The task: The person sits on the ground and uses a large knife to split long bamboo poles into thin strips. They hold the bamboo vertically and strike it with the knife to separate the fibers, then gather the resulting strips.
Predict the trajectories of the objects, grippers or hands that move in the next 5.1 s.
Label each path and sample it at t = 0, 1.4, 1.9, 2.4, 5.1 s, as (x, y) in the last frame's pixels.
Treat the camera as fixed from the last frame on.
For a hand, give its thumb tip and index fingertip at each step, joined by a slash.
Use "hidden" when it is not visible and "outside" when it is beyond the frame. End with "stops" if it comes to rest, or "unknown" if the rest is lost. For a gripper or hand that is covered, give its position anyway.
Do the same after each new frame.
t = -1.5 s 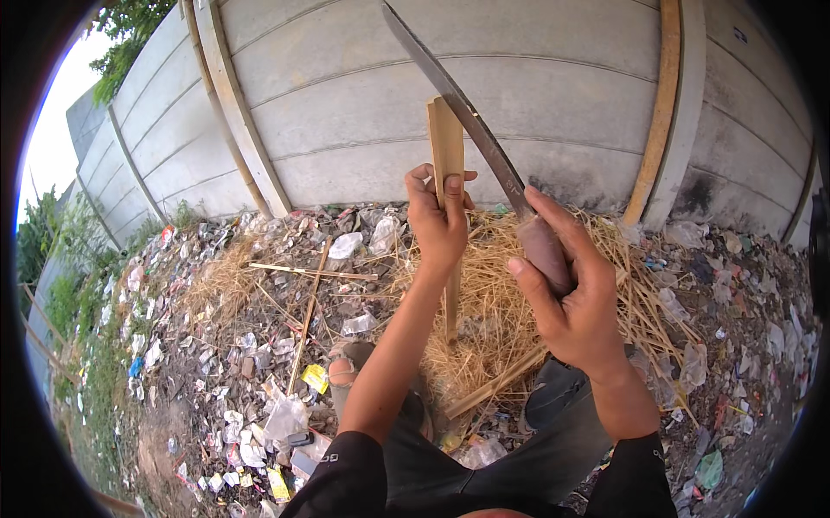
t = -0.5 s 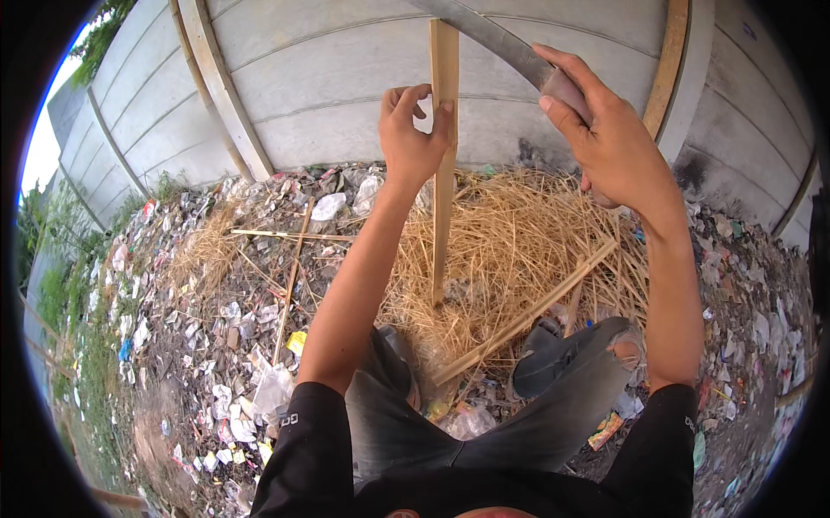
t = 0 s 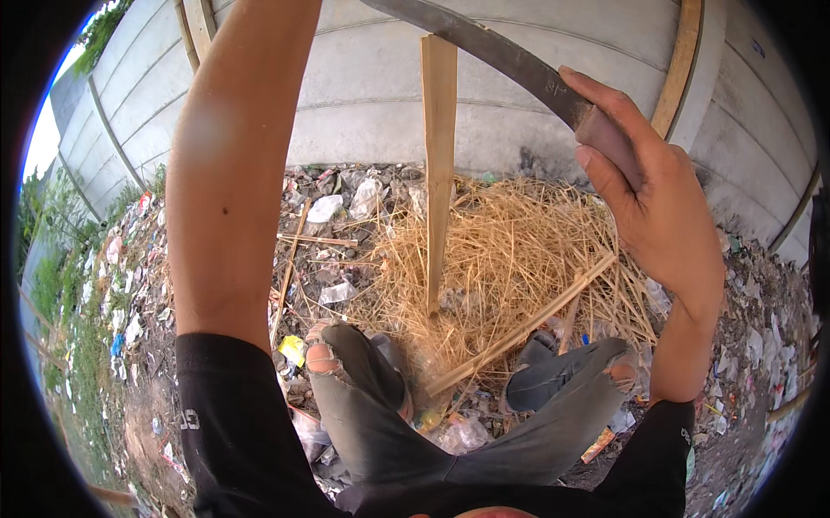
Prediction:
large knife with wooden handle: (525, 70) (482, 145) (488, 161) (498, 180) hidden
wide bamboo slat: (438, 175) (430, 196) (436, 204) (427, 202) hidden
left hand: outside outside (375, 30)/(376, 29) (398, 78)/(397, 45) (381, 232)/(377, 217)
right hand: (595, 154)/(578, 82) (540, 205)/(523, 157) (541, 216)/(520, 166) (546, 229)/(546, 195) unknown

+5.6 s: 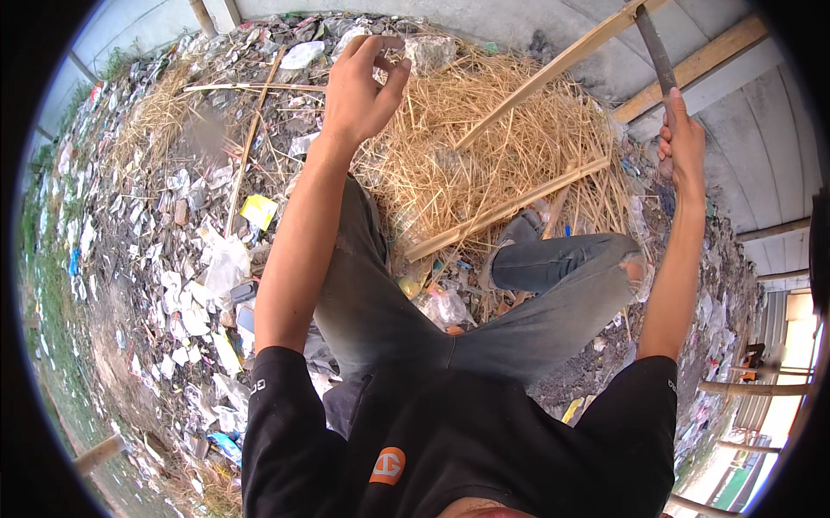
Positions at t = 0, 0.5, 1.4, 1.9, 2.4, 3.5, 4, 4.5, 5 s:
large knife with wooden handle: (663, 71) (771, 270) (609, 107) (621, 139) (656, 126) (628, 78) (661, 30) outside outside
wide bamboo slat: (558, 67) (531, 97) (484, 150) (444, 151) (496, 101) outside outside outside outside
left hand: (406, 60)/(400, 44) (420, 62)/(413, 42) (455, 84)/(452, 79) (486, 241)/(501, 236) (534, 145)/(553, 137) outside outside outside outside
right hand: (679, 91)/(670, 123) (784, 185)/(753, 206) (616, 134)/(616, 139) (625, 169)/(628, 177) (649, 145)/(642, 150) (626, 136)/(622, 139) (660, 107)/(660, 89) (663, 45)/(666, 6) (668, 49)/(671, 6)

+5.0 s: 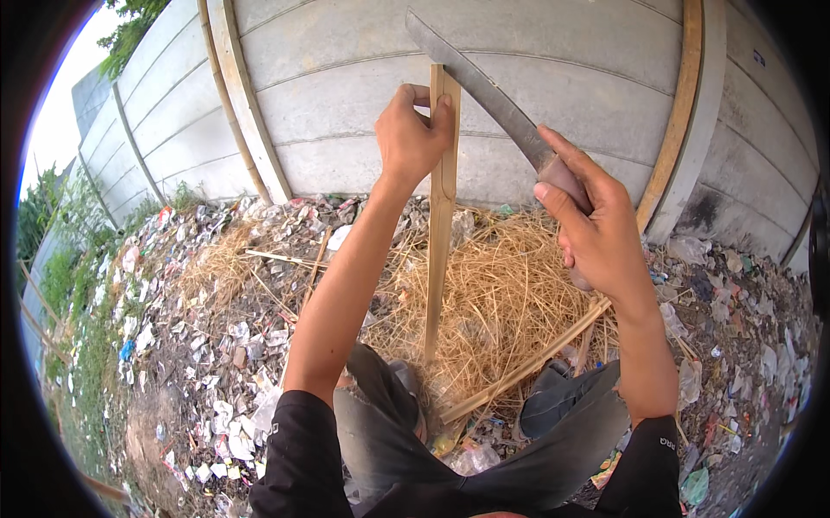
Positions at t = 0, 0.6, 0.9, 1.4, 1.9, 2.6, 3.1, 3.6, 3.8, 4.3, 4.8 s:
large knife with wooden handle: (512, 120) (512, 132) (500, 129) (513, 120) (480, 199) (466, 221) (482, 246) (453, 283) (458, 286) (432, 314) (434, 322)
wide bamboo slat: (442, 207) (445, 201) (426, 195) (424, 194) (422, 188) (413, 199) (426, 209) (399, 214) (401, 239) (346, 247) (369, 264)
left hand: (449, 103)/(432, 103) (392, 50)/(386, 33) (414, 20)/(413, 25) (409, 37)/(392, 50) (408, 154)/(405, 165) (397, 181)/(397, 181) (410, 197)/(401, 201) (397, 244)/(395, 247) (407, 250)/(400, 255) (382, 287)/(380, 285) (391, 289)/(392, 279)
right hand: (544, 194)/(543, 144) (543, 194)/(537, 147) (545, 194)/(532, 144) (558, 178)/(556, 129) (545, 232)/(551, 208) (521, 256)/(523, 239) (539, 290)/(536, 285) (503, 308)/(505, 300) (502, 320)/(506, 317) (474, 326)/(474, 322) (469, 349)/(477, 348)

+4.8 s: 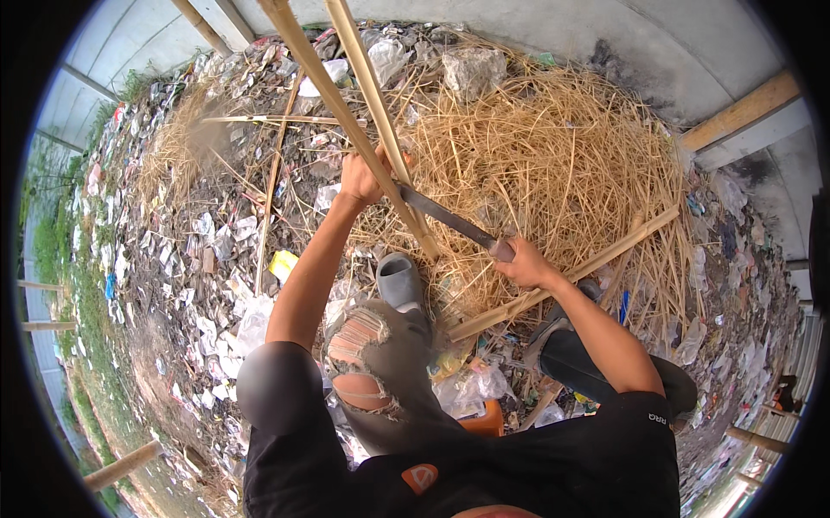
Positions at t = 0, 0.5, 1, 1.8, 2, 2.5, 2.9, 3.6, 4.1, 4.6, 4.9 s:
large knife with wooden handle: (451, 220) (493, 215) (417, 206) (419, 222) (420, 215) (427, 223) (420, 221) (515, 228) (524, 205) (443, 256) (433, 277)
wide bamboo slat: (353, 129) (498, 149) (315, 68) (343, 93) (367, 109) (392, 101) (336, 106) (516, 78) (488, 86) (354, 114) (334, 126)
left hand: (388, 165)/(389, 149) (459, 4)/outside outside (325, 13)/(337, 37) (348, 2)/(365, 29) outside/(393, 13) (298, 5)/(328, 17) (383, 4)/(316, 10) outside (344, 41)/(370, 72) (312, 68)/(349, 98)
right hand: (496, 264)/(506, 264) (499, 272)/(502, 277) (451, 258)/(459, 254) (428, 275)/(442, 276) (423, 281)/(436, 289) (427, 274)/(439, 275) (428, 256)/(444, 274) (520, 254)/(517, 277) (521, 249)/(531, 287) (455, 303)/(471, 304) (441, 311)/(456, 313)

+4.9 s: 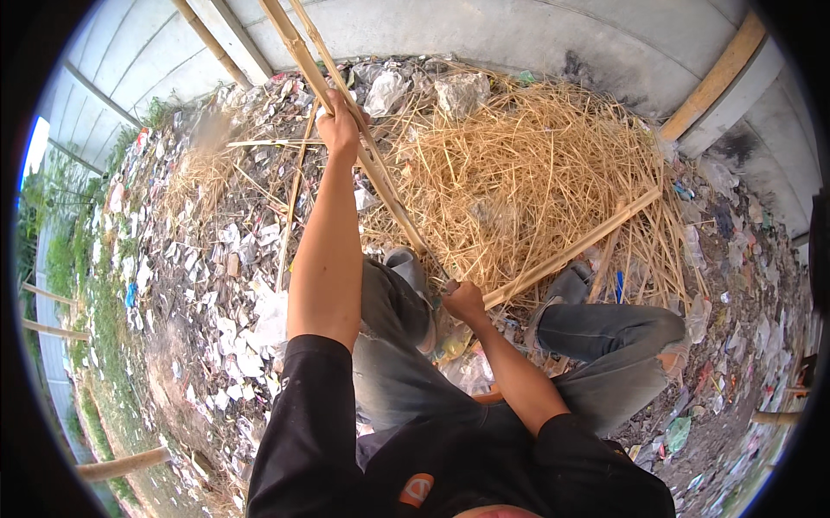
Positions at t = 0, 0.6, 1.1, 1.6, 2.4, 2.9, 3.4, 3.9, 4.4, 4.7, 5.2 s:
large knife with wooden handle: (434, 263) (418, 254) (412, 263) (438, 250) (414, 248) (438, 201) (455, 151) (464, 179) (411, 211) (458, 165) (504, 142)
wide bamboo slat: (348, 129) (353, 147) (346, 151) (341, 149) (328, 134) (300, 96) (283, 98) (283, 97) (277, 90) (304, 86) (253, 103)
narrow split bamboo strip: hidden (378, 128) (376, 138) (425, 135) (419, 152) (463, 152) stops
left hand: (332, 87)/(358, 110) (331, 88)/(351, 114) (318, 94)/(336, 116) (309, 101)/(332, 121) (297, 68)/(327, 102) (266, 50)/(300, 81) (257, 61)/(290, 92) (264, 51)/(296, 92) (263, 49)/(295, 89) (270, 41)/(306, 87) (218, 55)/(250, 97)
right hand: (442, 292)/(457, 296) (429, 312)/(436, 310) (410, 318)/(415, 316) (435, 305)/(441, 307) (437, 274)/(442, 301) (451, 256)/(454, 281) (460, 240)/(453, 270) (463, 229)/(462, 260) (426, 261)/(424, 280) (441, 248)/(436, 275) (499, 206)/(480, 243)

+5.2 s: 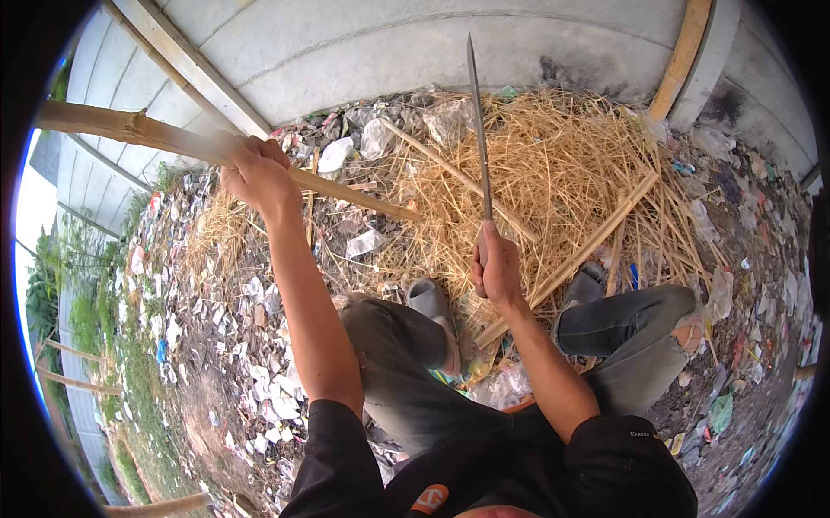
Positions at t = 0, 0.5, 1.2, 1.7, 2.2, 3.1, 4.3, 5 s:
large knife with wooden handle: (484, 162) (477, 246) (527, 208) (572, 221) (612, 213) (624, 223) (593, 220) (557, 124)
wide bamboo slat: (253, 164) (226, 188) (289, 179) (356, 145) (417, 162) stops
long pale bamboo slat: (577, 256) (577, 256) (577, 256) (577, 256) (577, 256) (514, 244) (486, 250) (486, 250)
thin bamboo sliver: hidden hidden hidden hidden hidden hidden (404, 194) (367, 21)
left hand: (214, 130)/(248, 162) (149, 172)/(197, 195) (156, 214)/(182, 201) (341, 70)/(294, 93) (524, 305)/(519, 296) (424, 196)/(422, 183) (503, 206)/(490, 200) (508, 137)/(505, 128)
right hand: (490, 223)/(478, 261) (474, 274)/(472, 301) (510, 239)/(500, 263) (549, 237)/(531, 255) (582, 226)/(561, 239) (597, 232)/(577, 239) (546, 232)/(547, 245) (505, 185)/(527, 205)

